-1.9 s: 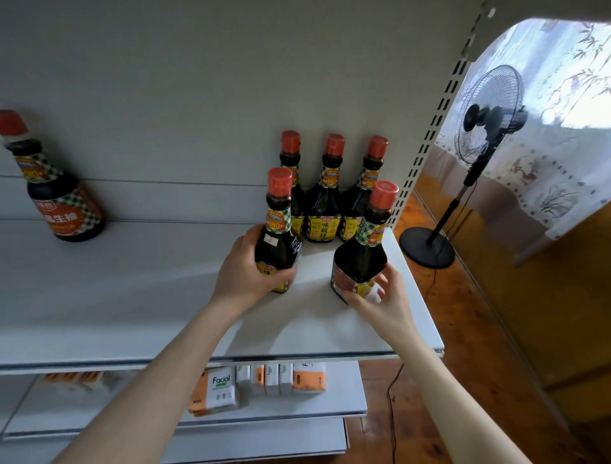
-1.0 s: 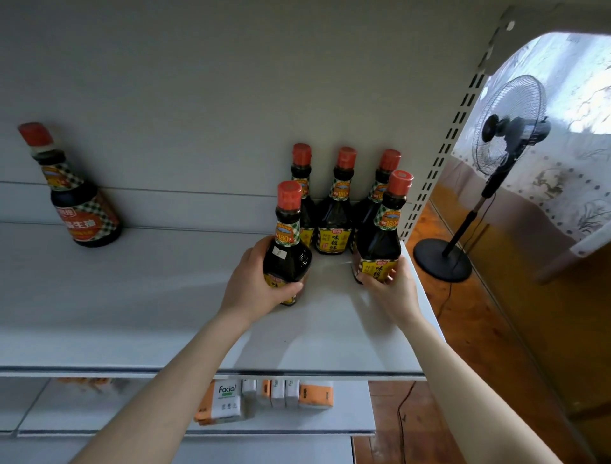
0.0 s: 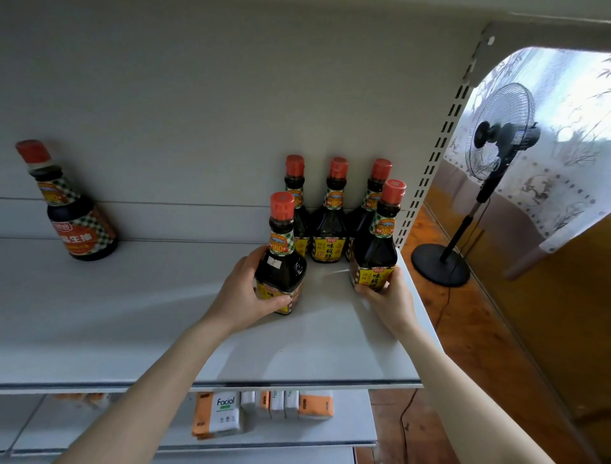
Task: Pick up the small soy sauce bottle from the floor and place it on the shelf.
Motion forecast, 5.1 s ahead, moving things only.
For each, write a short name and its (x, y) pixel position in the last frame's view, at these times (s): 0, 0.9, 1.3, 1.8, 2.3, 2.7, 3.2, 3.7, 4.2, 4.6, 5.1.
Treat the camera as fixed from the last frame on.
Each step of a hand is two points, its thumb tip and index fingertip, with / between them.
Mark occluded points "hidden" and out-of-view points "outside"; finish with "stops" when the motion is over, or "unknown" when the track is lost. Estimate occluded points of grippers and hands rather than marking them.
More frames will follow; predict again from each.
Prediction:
small yellow-label soy sauce bottle with price sticker: (281, 261) (329, 249) (332, 245) (336, 242) stops
left hand: (292, 298)/(280, 249) (337, 292)/(311, 234) (340, 289)/(309, 243) (341, 288)/(314, 242) (340, 286)/(311, 242) (339, 287)/(311, 242) (339, 289)/(313, 245) (131, 375)/(114, 328) outside outside outside
right hand: (355, 287)/(375, 265) (362, 290)/(375, 273) (362, 289)/(375, 276) (360, 288)/(377, 270) (360, 287)/(376, 272) (361, 286)/(374, 271) (362, 293)/(377, 277) (211, 340)/(243, 300) outside outside outside

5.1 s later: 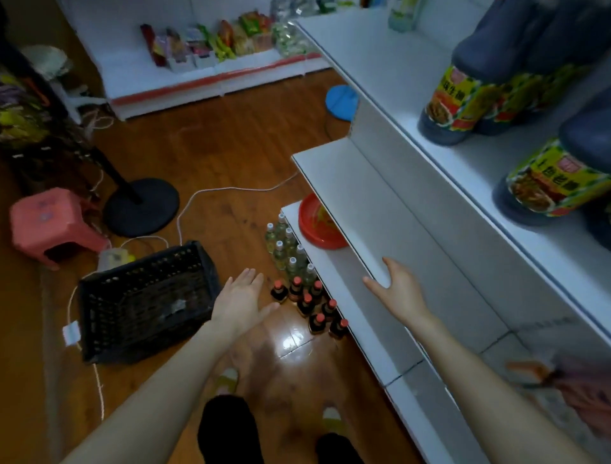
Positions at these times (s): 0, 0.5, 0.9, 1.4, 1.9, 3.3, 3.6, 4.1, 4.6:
small yellow-label soy sauce bottle: (279, 292) (279, 292) (279, 292) (278, 288) (274, 299) outside hidden hidden hidden
small yellow-label soy sauce bottle: (318, 324) (318, 324) (318, 324) (321, 323) (315, 331) outside hidden hidden hidden
left hand: (280, 299)/(261, 267) (251, 297)/(249, 273) (269, 317)/(261, 298) (284, 301)/(274, 283) (276, 316)/(272, 296) outside unknown
right hand: (364, 278)/(384, 258) (311, 323)/(334, 318) (298, 334)/(321, 332) (307, 324)/(328, 322) (299, 334)/(321, 330) outside unknown

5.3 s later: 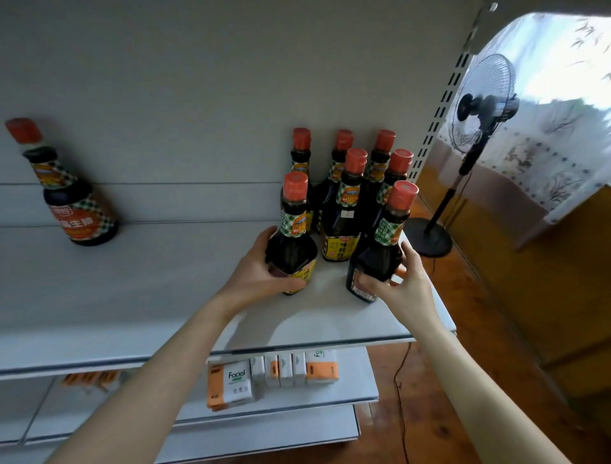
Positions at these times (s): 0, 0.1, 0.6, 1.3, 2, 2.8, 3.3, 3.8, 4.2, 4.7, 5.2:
small yellow-label soy sauce bottle: (292, 241) (292, 242) (299, 218) (302, 214) stops
small yellow-label soy sauce bottle: (381, 250) (381, 249) (380, 248) (381, 248) (398, 253) (401, 244) stops
left hand: (306, 283)/(285, 228) (306, 278)/(275, 227) (298, 244)/(286, 214) (300, 244)/(286, 203) (316, 276)/(290, 243) (319, 294)/(296, 265) (319, 294)/(295, 265) (320, 293)/(295, 265) (221, 323)/(204, 273) outside outside
right hand: (360, 278)/(390, 237) (359, 284)/(391, 244) (364, 282)/(391, 245) (365, 282)/(390, 246) (372, 284)/(417, 256) (377, 281)/(405, 257) (378, 280)/(404, 254) (375, 283)/(403, 258) (324, 306)/(360, 293) outside outside

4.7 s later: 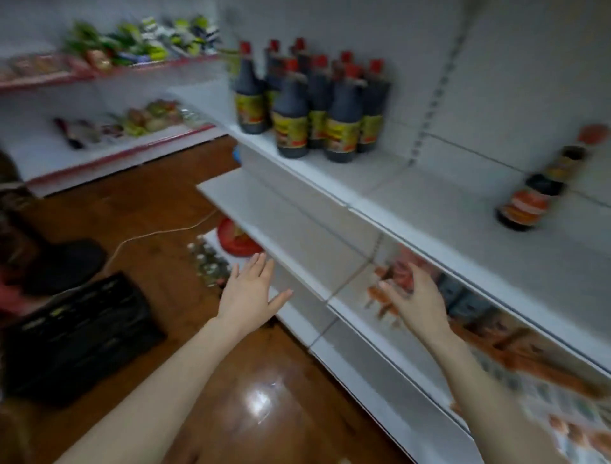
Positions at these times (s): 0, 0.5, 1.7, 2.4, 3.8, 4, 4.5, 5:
small yellow-label soy sauce bottle: hidden (230, 300) (230, 300) (234, 302) (218, 255) (260, 265) (461, 276) outside
small yellow-label soy sauce bottle: hidden (264, 313) (264, 313) (267, 315) (254, 304) (308, 337) outside outside
left hand: (294, 284)/(272, 251) (170, 268)/(152, 254) (222, 313)/(213, 300) (238, 314)/(231, 301) (208, 283)/(225, 258) (250, 298)/(270, 263) (453, 326)/(467, 272) outside
right hand: (372, 284)/(401, 268) (240, 244)/(259, 233) (243, 325)/(266, 324) (255, 321)/(272, 321) (226, 310)/(266, 319) (270, 342)/(317, 352) (501, 442)/outside outside

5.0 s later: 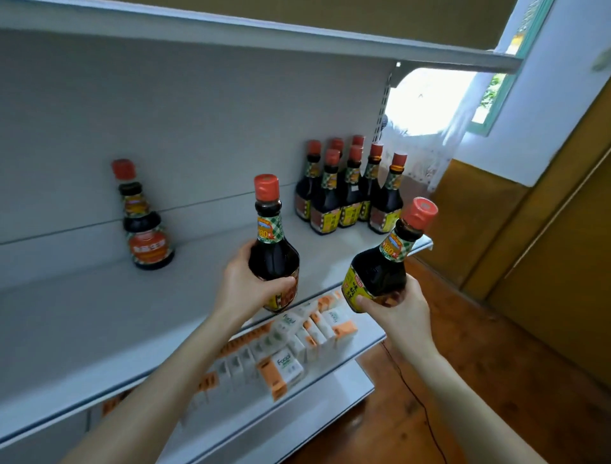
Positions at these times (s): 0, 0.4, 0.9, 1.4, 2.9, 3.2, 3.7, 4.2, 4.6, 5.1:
small yellow-label soy sauce bottle: (272, 250) (309, 233) (315, 233) (313, 234) (313, 232) (328, 226) (346, 216) (348, 215) (346, 209) (344, 210)
small yellow-label soy sauce bottle: (385, 261) (395, 215) (380, 212) (374, 211) (369, 202) stops
left hand: (298, 281)/(270, 243) (335, 250)/(303, 231) (334, 250)/(307, 232) (331, 251)/(304, 230) (333, 250)/(304, 228) (346, 243)/(316, 219) (358, 223)/(334, 213) (354, 222)/(339, 207) (355, 215)/(331, 204) (354, 217)/(330, 207)
right hand: (356, 299)/(383, 270) (377, 247)/(392, 229) (371, 239)/(380, 222) (373, 239)/(382, 226) (364, 228)/(375, 227) (381, 240)/(392, 234) (380, 246)/(392, 236) stops

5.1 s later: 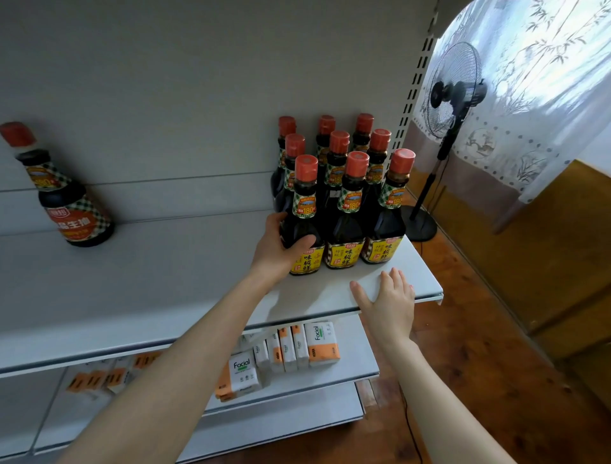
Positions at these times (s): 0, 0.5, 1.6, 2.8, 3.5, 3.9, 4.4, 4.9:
right hand: (355, 282)/(385, 269) (355, 282)/(385, 270) outside outside outside outside outside outside

